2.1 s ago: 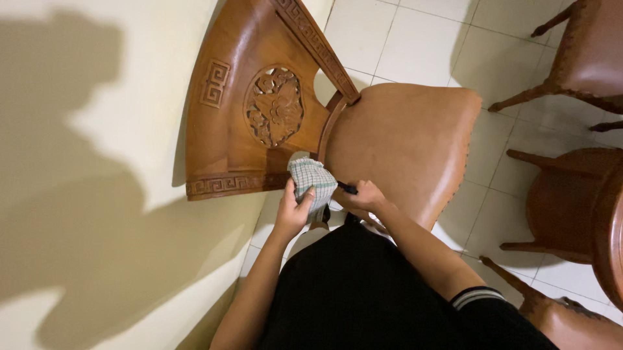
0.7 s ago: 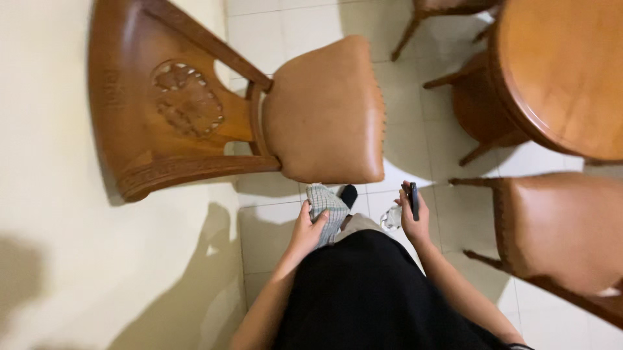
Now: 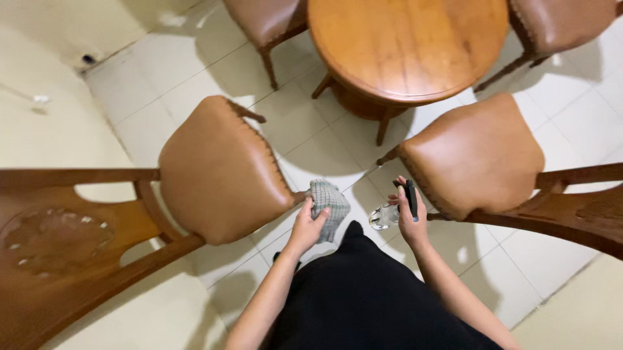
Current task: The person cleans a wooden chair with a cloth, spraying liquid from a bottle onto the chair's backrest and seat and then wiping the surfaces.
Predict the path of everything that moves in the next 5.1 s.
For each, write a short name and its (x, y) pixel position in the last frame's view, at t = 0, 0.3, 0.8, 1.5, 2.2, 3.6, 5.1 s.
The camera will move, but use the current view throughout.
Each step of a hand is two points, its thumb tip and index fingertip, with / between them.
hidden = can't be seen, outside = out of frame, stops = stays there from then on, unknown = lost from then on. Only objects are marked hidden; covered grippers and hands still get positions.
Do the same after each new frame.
grey checked cloth: (330, 205) (398, 170) (421, 120) (417, 28) (430, 1) (420, 24) (298, 238)
clear spray bottle with black trigger: (391, 212) (450, 181) (463, 135) (470, 48) outside (452, 47) (452, 47)
left hand: (328, 208)/(326, 196) (396, 173)/(390, 163) (421, 119)/(413, 109) (418, 24)/(409, 19) outside (419, 18)/(414, 24) (295, 252)/(286, 253)
right hand: (402, 190)/(402, 177) (469, 159)/(465, 155) (486, 108)/(475, 105) (500, 13)/(495, 19) outside (437, 27)/(428, 17) (303, 226)/(277, 214)

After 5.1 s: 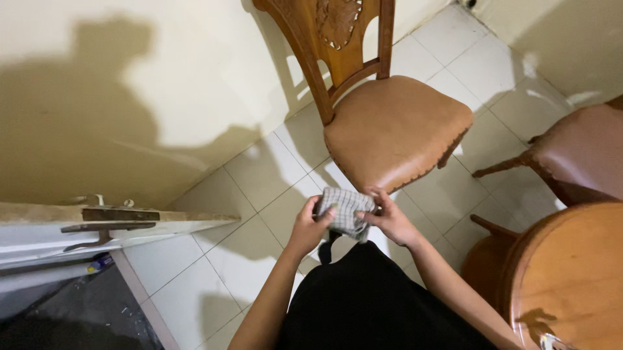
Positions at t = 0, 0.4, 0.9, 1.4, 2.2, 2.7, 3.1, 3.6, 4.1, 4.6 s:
grey checked cloth: (346, 211) (330, 144) (310, 80) (293, 14) outside outside outside outside outside outside
left hand: (335, 210)/(329, 200) (316, 148)/(306, 131) (296, 84)/(292, 74) (281, 10)/(281, 2) (278, 3)/outside outside outside outside outside outside
right hand: (360, 215)/(364, 188) (351, 145)/(357, 138) (321, 89)/(332, 71) (306, 32)/(310, 23) (277, 22)/(286, 0) outside outside outside outside outside

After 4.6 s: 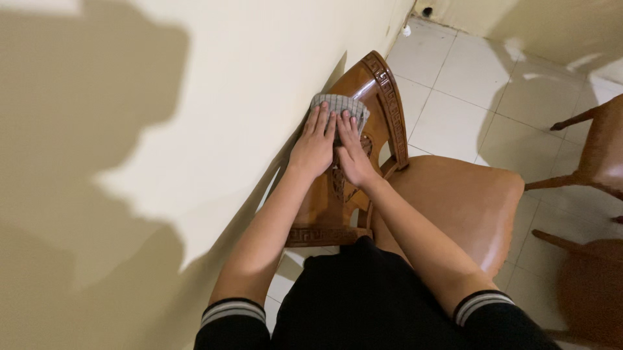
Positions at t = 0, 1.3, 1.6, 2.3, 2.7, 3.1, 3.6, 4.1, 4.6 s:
grey checked cloth: (341, 107) (317, 224) (315, 209) (332, 138) (354, 109) (372, 88) (380, 86) (377, 107) (356, 138)
left hand: (329, 139)/(330, 113) (323, 266)/(314, 237) (319, 244)/(311, 219) (333, 167)/(328, 145) (349, 137)/(347, 113) (362, 115)/(367, 89) (370, 122)/(383, 98) (359, 135)/(371, 112) (346, 164)/(349, 142)
right hand: (341, 148)/(339, 117) (333, 265)/(323, 235) (331, 247)/(322, 218) (341, 175)/(337, 148) (351, 149)/(355, 120) (370, 125)/(375, 96) (378, 128)/(386, 101) (363, 148)/(372, 119) (350, 172)/(352, 147)

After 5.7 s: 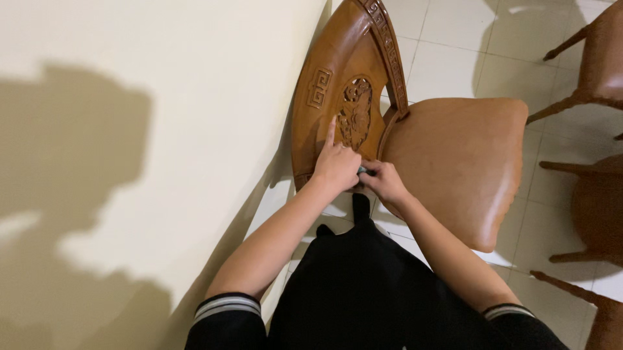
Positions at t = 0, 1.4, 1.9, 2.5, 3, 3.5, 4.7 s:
grey checked cloth: (362, 170) (333, 107) (347, 63) (363, 18) (365, 21) (363, 53) (356, 149)
left hand: (348, 173)/(344, 169) (335, 138)/(334, 114) (339, 97)/(346, 70) (380, 52)/(392, 17) (360, 60)/(371, 30) (339, 92)/(348, 66) (349, 144)/(351, 125)
right hand: (363, 179)/(356, 167) (340, 140)/(336, 112) (348, 99)/(354, 69) (384, 46)/(400, 21) (364, 68)/(376, 33) (352, 87)/(355, 62) (347, 163)/(360, 133)

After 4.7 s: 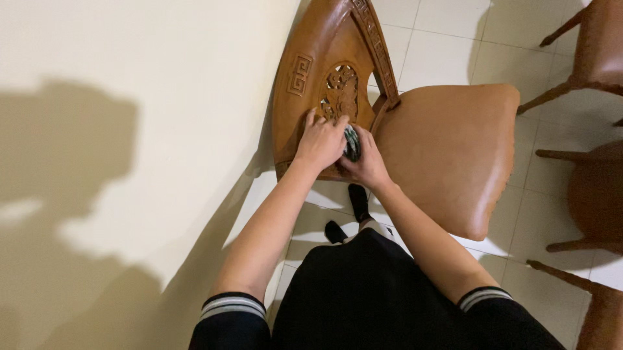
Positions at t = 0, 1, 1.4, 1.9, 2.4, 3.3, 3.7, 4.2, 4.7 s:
grey checked cloth: (350, 142) (343, 154) (342, 135) (347, 110) (361, 72) (381, 38) (362, 71) (345, 101) (341, 128)
left hand: (343, 137)/(344, 117) (354, 180)/(350, 158) (351, 159)/(348, 142) (351, 132)/(350, 113) (356, 100)/(363, 77) (367, 72)/(378, 44) (350, 99)/(353, 75) (340, 128)/(340, 107) (348, 147)/(342, 135)
right hand: (341, 157)/(353, 125) (349, 185)/(349, 162) (346, 166)/(342, 145) (348, 138)/(352, 114) (360, 100)/(369, 75) (371, 69)/(382, 43) (352, 98)/(357, 75) (344, 129)/(343, 107) (345, 150)/(342, 139)

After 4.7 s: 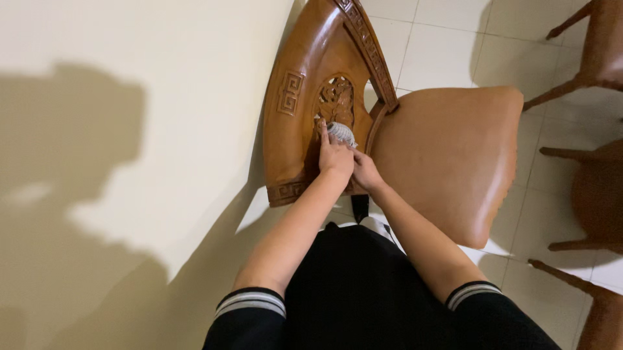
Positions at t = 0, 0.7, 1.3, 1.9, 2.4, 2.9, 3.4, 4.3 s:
grey checked cloth: (341, 135) (351, 175) (348, 167) (348, 143) (359, 114) (370, 77) (385, 48) (361, 116)
left hand: (348, 154)/(342, 142) (356, 201)/(352, 186) (357, 193)/(352, 174) (357, 166)/(350, 149) (361, 140)/(359, 123) (371, 102)/(375, 79) (379, 83)/(390, 60) (357, 136)/(354, 120)
right hand: (344, 157)/(341, 145) (359, 200)/(353, 186) (352, 194)/(351, 175) (351, 167)/(351, 147) (358, 133)/(361, 116) (377, 98)/(376, 83) (386, 80)/(391, 59) (358, 138)/(354, 123)

